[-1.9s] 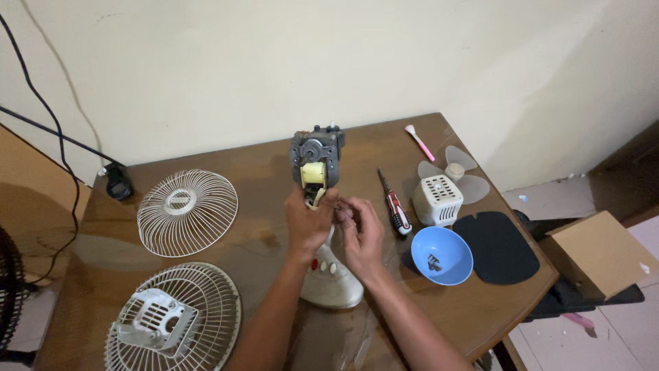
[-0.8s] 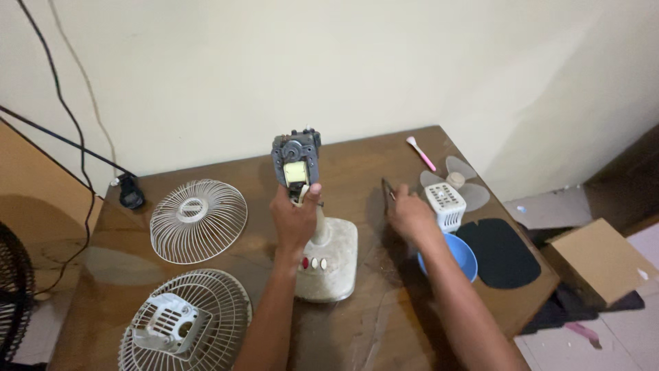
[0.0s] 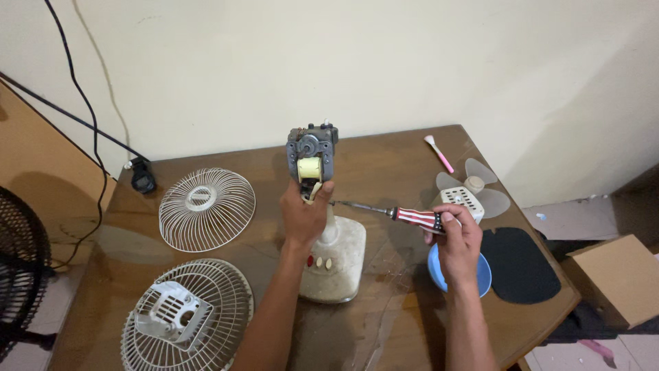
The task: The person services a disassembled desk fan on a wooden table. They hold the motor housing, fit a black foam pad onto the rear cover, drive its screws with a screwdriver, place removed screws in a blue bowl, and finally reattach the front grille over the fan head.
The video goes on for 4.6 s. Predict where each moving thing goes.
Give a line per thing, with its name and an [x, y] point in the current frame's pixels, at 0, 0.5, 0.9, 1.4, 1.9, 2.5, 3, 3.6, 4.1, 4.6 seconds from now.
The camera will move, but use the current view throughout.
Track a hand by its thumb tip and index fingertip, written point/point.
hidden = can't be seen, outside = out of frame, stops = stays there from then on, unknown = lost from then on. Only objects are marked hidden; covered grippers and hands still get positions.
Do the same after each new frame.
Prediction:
white desk fan body with exposed motor: [323, 223] [329, 219] [330, 215] [323, 213] [320, 213] [321, 216] [316, 215] [313, 211] [303, 205] [307, 210]
screwdriver with stars-and-stripes handle: [404, 214] [405, 210] [412, 199] [405, 192] [396, 201] [405, 206] [401, 205] [377, 180] [359, 174] [367, 180]
left hand: [330, 181]/[317, 175] [337, 176]/[322, 171] [349, 171]/[333, 169] [333, 164]/[324, 161] [327, 165]/[314, 158] [334, 170]/[321, 162] [328, 168]/[317, 162] [310, 162]/[302, 159] [287, 156]/[288, 161] [298, 162]/[294, 157]
right hand: [445, 215]/[435, 211] [435, 220]/[442, 203] [452, 199]/[451, 185] [450, 194]/[448, 179] [437, 202]/[437, 191] [441, 204]/[437, 198] [441, 211]/[442, 201] [413, 174]/[421, 151] [397, 170]/[409, 148] [403, 167]/[406, 151]

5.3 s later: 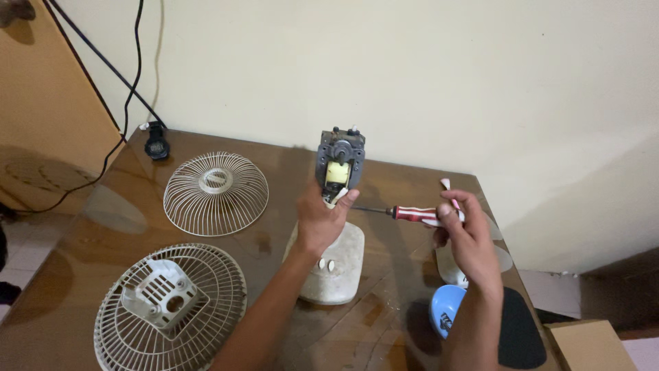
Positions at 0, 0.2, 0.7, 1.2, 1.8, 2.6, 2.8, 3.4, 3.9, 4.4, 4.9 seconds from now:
screwdriver with stars-and-stripes handle: [406, 213] [417, 216] [414, 230] [409, 235] [418, 240] [389, 236] [388, 235] [378, 239] stops
left hand: [355, 191]/[338, 178] [369, 201]/[351, 184] [354, 214]/[339, 191] [349, 223]/[336, 206] stops
right hand: [442, 206]/[442, 194] [448, 210]/[452, 194] [444, 237]/[451, 219] [437, 240]/[437, 232] [447, 249]/[443, 239] [389, 256]/[383, 231] [386, 256]/[384, 234] [371, 265]/[374, 247] stops

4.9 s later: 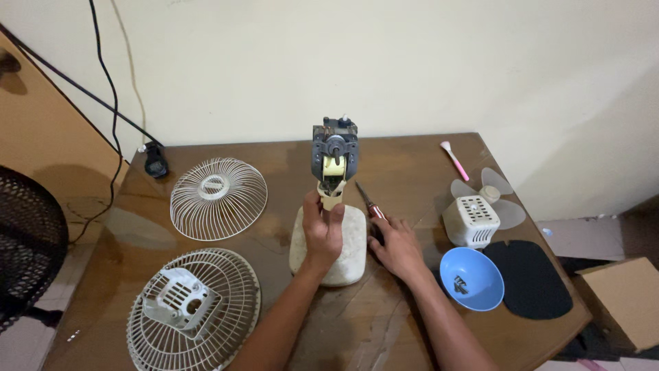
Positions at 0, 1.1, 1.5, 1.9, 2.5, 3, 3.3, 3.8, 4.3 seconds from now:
white desk fan body with exposed motor: [331, 207] [327, 208] [323, 212] [338, 220] [334, 221] [337, 219] [336, 211] [331, 205] [331, 205]
left hand: [340, 204]/[327, 190] [350, 204]/[319, 181] [340, 184]/[333, 181] [320, 169]/[338, 175] [313, 166]/[344, 185] [327, 166]/[357, 188] [333, 156]/[364, 179] [290, 184]/[301, 188] [302, 262]/[303, 256]
right hand: [371, 240]/[374, 218] [370, 240]/[375, 214] [373, 235]/[376, 209] [380, 229]/[371, 212] [363, 247]/[359, 234] [360, 244]/[364, 216] [368, 227]/[372, 198] [393, 234]/[400, 205] [512, 270]/[551, 252]

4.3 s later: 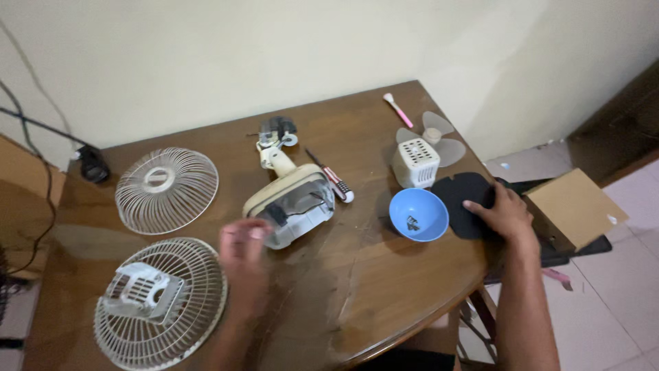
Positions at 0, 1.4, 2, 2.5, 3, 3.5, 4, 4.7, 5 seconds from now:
white desk fan body with exposed motor: [286, 177] [286, 177] [267, 149] [272, 141] stops
black base cover pad: [471, 205] [365, 193] [303, 168] [298, 187] [295, 217] [288, 210] [287, 185] [283, 175] [285, 175]
left hand: [258, 232]/[258, 226] [260, 228]/[227, 220] [252, 174]/[246, 173] [292, 214]/[275, 196] [264, 225]/[263, 223] [261, 213]/[262, 207] [265, 196]/[259, 185] [262, 193]/[248, 200] [263, 192]/[248, 196]
right hand: [460, 202]/[493, 178] [386, 179]/[389, 158] [324, 152]/[317, 138] [319, 184]/[320, 175] [333, 180]/[326, 173] [314, 179]/[309, 174] [309, 177]/[310, 166] [307, 161]/[312, 145] [312, 159]/[318, 146]

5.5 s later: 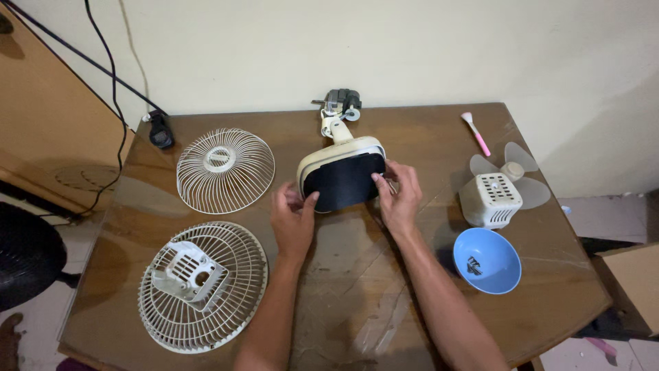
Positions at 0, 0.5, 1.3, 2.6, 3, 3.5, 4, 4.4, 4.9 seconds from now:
white desk fan body with exposed motor: [341, 145] [339, 146] [335, 148] [321, 142] [322, 144] [343, 154] [344, 158] stops
black base cover pad: [343, 181] [338, 181] [337, 183] [326, 169] [327, 170] [344, 186] [341, 196] [344, 193] [347, 193]
left hand: [316, 194]/[295, 182] [328, 193]/[290, 170] [329, 202]/[298, 171] [311, 189]/[290, 177] [312, 193]/[296, 177] [327, 204]/[307, 193] [327, 210]/[308, 200] [329, 210]/[309, 199] [329, 208]/[309, 192]
right hand: [375, 175]/[386, 164] [374, 175]/[383, 166] [363, 185]/[367, 154] [361, 181]/[366, 152] [363, 181]/[371, 153] [383, 216]/[392, 186] [494, 252]/[488, 246] [483, 259]/[475, 254] [476, 259]/[473, 246]

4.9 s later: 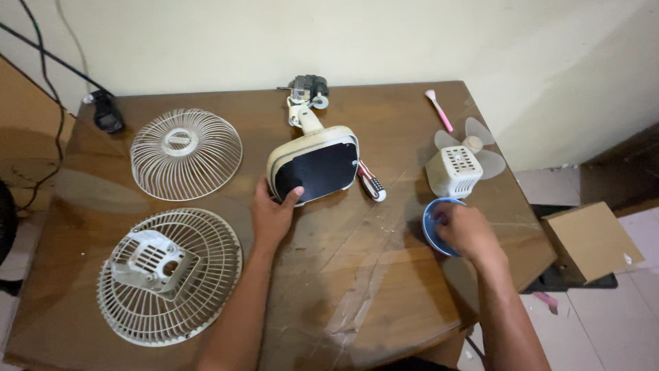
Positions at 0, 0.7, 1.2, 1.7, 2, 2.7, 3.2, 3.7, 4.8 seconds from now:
white desk fan body with exposed motor: [312, 137] [310, 112] [313, 107] [307, 100] [308, 101] [309, 99] [310, 95] [314, 103] [319, 104]
screwdriver with stars-and-stripes handle: [366, 175] [366, 175] [366, 175] [366, 175] [366, 175] [366, 175] [366, 175] [366, 175] [397, 122]
black base cover pad: [316, 172] [315, 132] [324, 142] [316, 139] [319, 140] [326, 133] [327, 129] [326, 127] [332, 126]
small metal screw: hidden [340, 144] [314, 117] [300, 115] [298, 118] [300, 111] [302, 109] [288, 107] [297, 104]
left hand: [300, 188]/[277, 173] [300, 154]/[279, 138] [311, 160]/[292, 119] [312, 158]/[291, 112] [315, 157]/[295, 115] [315, 148]/[295, 112] [303, 116]/[287, 99] [288, 110]/[282, 109] [295, 105]/[289, 106]
right hand: [440, 228]/[437, 217] [344, 148]/[341, 143] [320, 114]/[315, 108] [308, 122]/[304, 111] [305, 122]/[301, 114] [303, 117]/[308, 108] [307, 114]/[306, 104] [366, 112]/[361, 103] [430, 137]/[440, 118]

